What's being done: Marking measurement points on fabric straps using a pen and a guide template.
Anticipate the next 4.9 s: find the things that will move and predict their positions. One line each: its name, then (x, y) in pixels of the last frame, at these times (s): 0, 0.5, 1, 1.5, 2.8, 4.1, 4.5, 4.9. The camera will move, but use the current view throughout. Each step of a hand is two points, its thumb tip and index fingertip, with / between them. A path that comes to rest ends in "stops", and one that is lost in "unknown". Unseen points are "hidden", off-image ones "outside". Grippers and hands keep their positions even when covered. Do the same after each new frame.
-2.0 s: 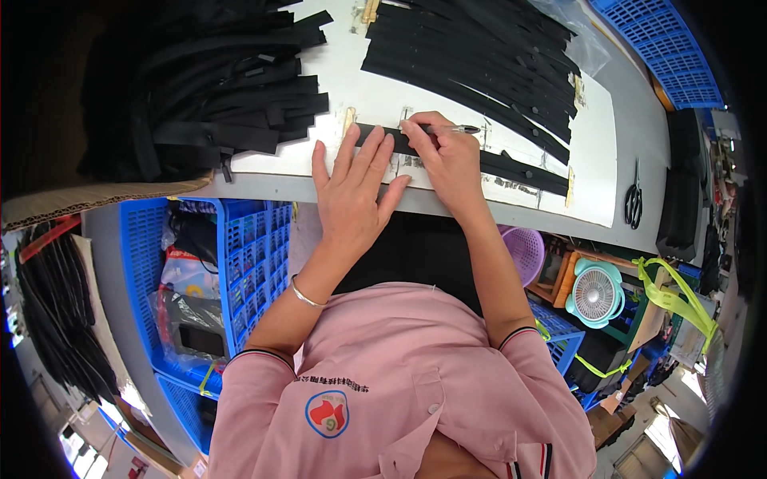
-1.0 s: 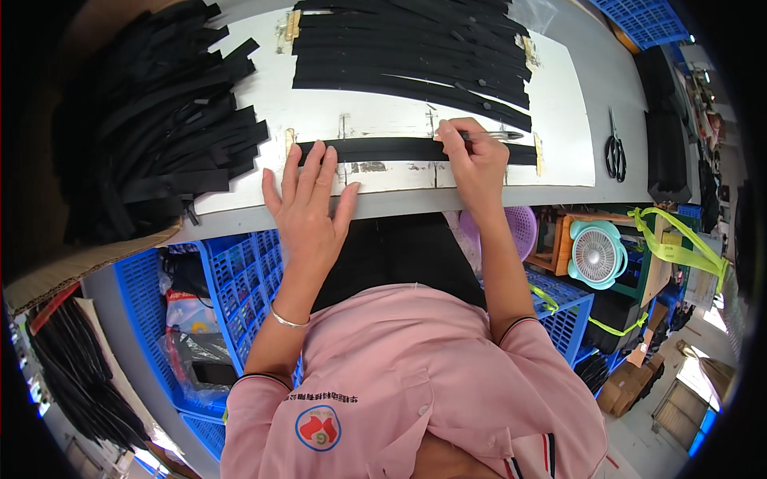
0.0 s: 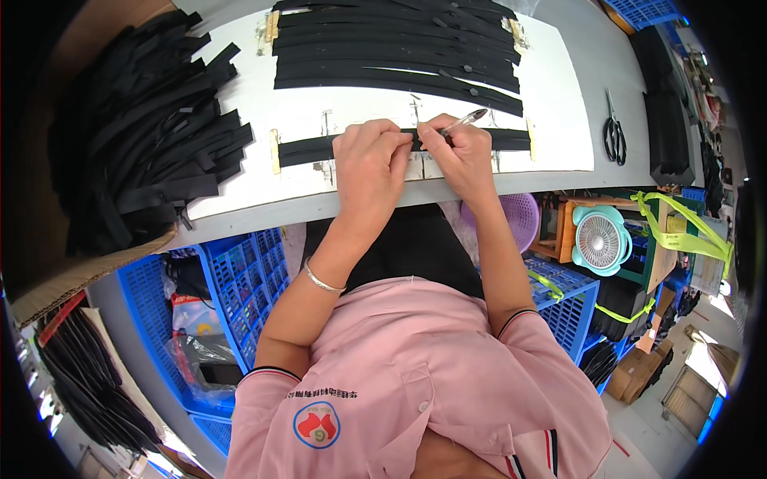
clear ballpoint pen: (455, 126) (529, 133) (525, 125) (519, 127) (539, 136) (538, 132) (545, 138) (460, 192)
black zipper strap: (410, 140) (418, 140) (404, 142) (400, 141) (383, 15) hidden hidden hidden
batch of black zipper straps: (399, 46) (399, 46) (399, 46) (399, 46) outside (387, 6) stops
left hand: (406, 146)/(406, 139) (401, 147)/(401, 142) (468, 146)/(471, 137) (475, 145)/(478, 136) (441, 13)/outside (230, 148)/(230, 135) (333, 121)/(330, 114) (429, 158)/(430, 125)
right hand: (418, 129)/(421, 136) (483, 125)/(475, 128) (495, 117)/(489, 121) (492, 118)/(491, 125) (506, 127)/(500, 130) (505, 120)/(499, 124) (513, 117)/(508, 109) (445, 161)/(456, 131)

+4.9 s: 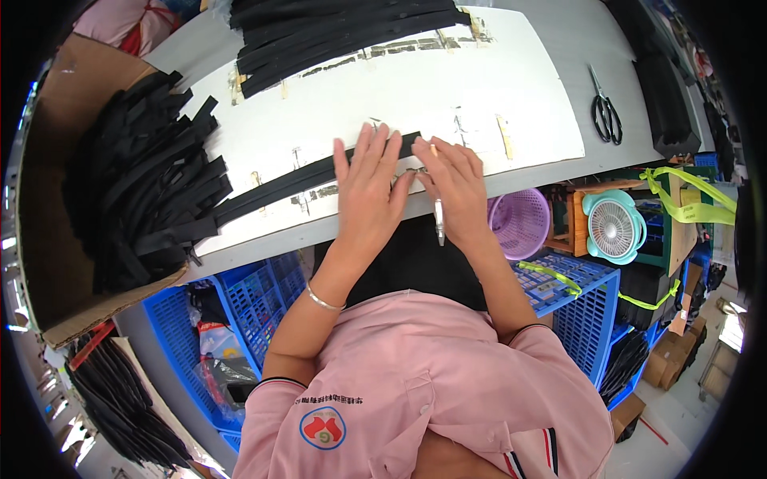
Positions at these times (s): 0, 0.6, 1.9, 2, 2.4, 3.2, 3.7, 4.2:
clear ballpoint pen: (437, 204) (516, 186) (338, 151) (345, 150) (333, 163) (420, 130) (422, 136) (416, 149)
black zipper strap: (318, 175) (392, 158) (400, 153) (401, 153) (398, 153) (385, 157) stops
left hand: (404, 175)/(397, 142) (329, 219)/(296, 186) unknown
right hand: (421, 174)/(421, 144) (506, 158)/(507, 139) (307, 163)/(315, 158) (308, 167)/(315, 163) (307, 180)/(316, 180) (385, 135)/(391, 140) (386, 137)/(391, 141) (385, 158)/(394, 162)

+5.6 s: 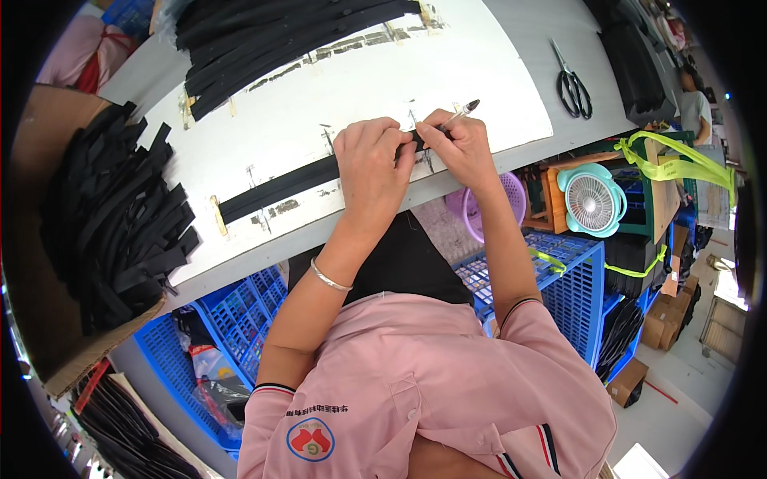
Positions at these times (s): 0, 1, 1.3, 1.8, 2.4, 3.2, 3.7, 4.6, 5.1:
clear ballpoint pen: (452, 121) (457, 113) (493, 110) (481, 108) (474, 111) (371, 210) (408, 199) (400, 175) (305, 160)
black zipper strap: (330, 169) (304, 89) stops
black zipper strap: hidden hidden hidden (153, 256) (134, 266) (218, 210) (263, 197) (326, 170) (338, 167)
left hand: (409, 146)/(406, 141) (329, 132)/(323, 100) (261, 215)/(260, 202) (178, 224)/(164, 207) (199, 202)/(189, 194) (295, 207)/(269, 175) (325, 217)/(289, 179) (298, 226)/(257, 198) (302, 225)/(259, 196)
right hand: (421, 128)/(422, 134) (420, 118)/(418, 122) (453, 107)/(448, 112) (446, 102)/(438, 93) (444, 105)/(437, 100) (359, 195)/(350, 175) (385, 193)/(388, 166) (365, 159)/(360, 142) (270, 175)/(276, 172)

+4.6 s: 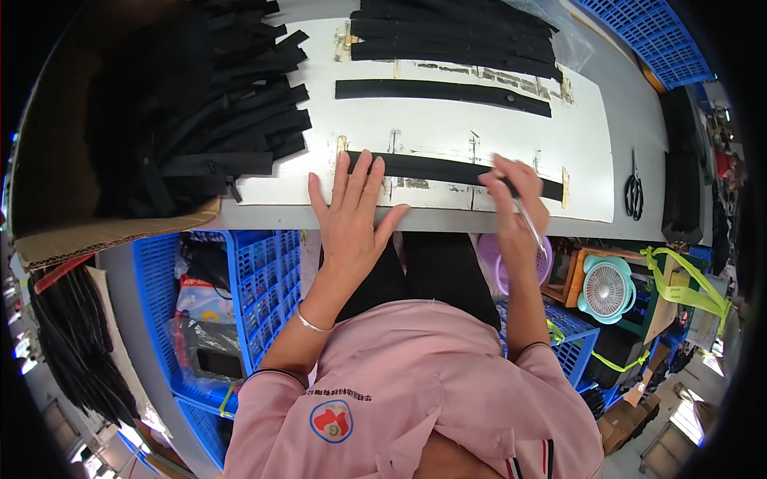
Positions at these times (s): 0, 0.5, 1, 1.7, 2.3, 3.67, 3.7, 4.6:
clear ballpoint pen: (519, 206) (442, 153) (437, 159) (522, 167) (508, 164) (564, 184) (564, 184) (570, 193)
black zipper strap: (455, 171) (475, 174) (470, 173) (456, 172) (463, 174) (445, 172) stops
left hand: (402, 208)/(379, 163) (406, 208)/(382, 162) (405, 208)/(382, 162) (400, 207)/(378, 164) (459, 188)/(458, 166) (515, 188)/(518, 181) (520, 188)/(523, 181) (514, 199)/(522, 181)
right hand: (498, 180)/(498, 164) (404, 149)/(406, 149) (401, 159)/(403, 158) (485, 153)/(484, 159) (477, 154)/(479, 156) (539, 170)/(535, 174) (538, 170)/(534, 174) (543, 181)/(537, 187)

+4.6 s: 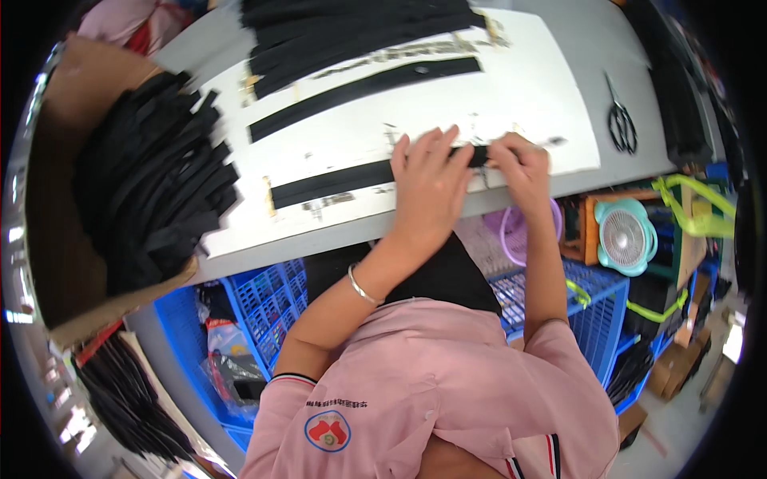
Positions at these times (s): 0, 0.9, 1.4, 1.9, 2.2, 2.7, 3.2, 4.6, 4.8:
clear ballpoint pen: (530, 148) (538, 147) (467, 203) (534, 204) (529, 200) (360, 160) (357, 162) (437, 144) (441, 150)
black zipper strap: (386, 171) (392, 108) stops
black zipper strap: hidden hidden (325, 176) (395, 170) (386, 171) (398, 170) hidden (398, 170) (394, 169)
left hand: (462, 176)/(464, 154) (222, 186)/(217, 174) (431, 177)/(429, 148) (357, 219)/(330, 182) (337, 226)/(305, 193) (344, 222)/(310, 190) unknown
right hand: (492, 146)/(491, 154) (507, 127)/(498, 117) (451, 176)/(448, 154) (522, 172)/(523, 151) (510, 161)/(508, 144) (324, 173)/(327, 166) (323, 173)/(329, 166) (399, 145)/(404, 149) (401, 151)/(407, 159)

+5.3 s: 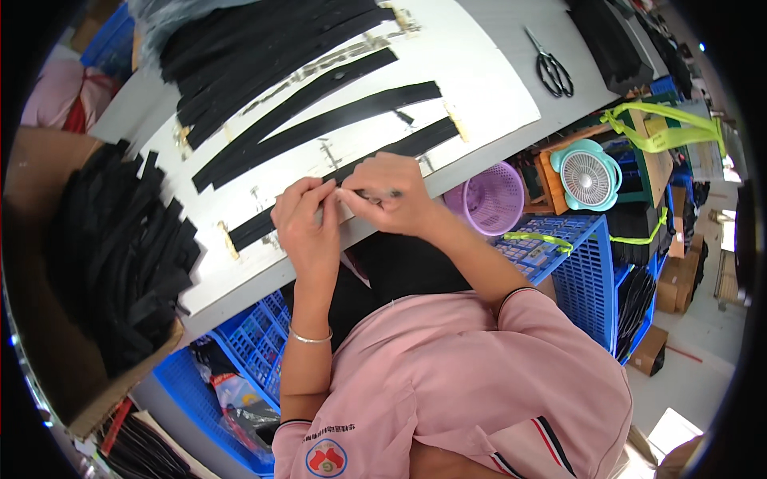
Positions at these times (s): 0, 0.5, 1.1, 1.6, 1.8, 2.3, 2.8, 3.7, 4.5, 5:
clear ballpoint pen: (374, 194) (428, 193) (427, 196) (430, 197) (433, 196) (464, 217) hidden hidden hidden hidden
black zipper strap: (344, 175) (355, 172) (355, 171) (361, 172) (361, 170) (294, 147) (187, 358) outside outside hidden
left hand: (333, 195)/(331, 187) (330, 194)/(327, 186) (387, 166)/(384, 154) (382, 177)/(367, 150) (381, 172)/(374, 156) (271, 197)/(281, 185) (207, 381)/(201, 363) outside outside (289, 463)/(285, 467)
right hand: (344, 192)/(351, 191) (419, 168)/(416, 146) (416, 169)/(418, 145) (420, 167)/(419, 145) (421, 167)/(421, 144) (446, 181)/(452, 158) (414, 199)/(404, 177) (365, 208)/(341, 193) (381, 195)/(359, 177) (379, 217)/(358, 210)

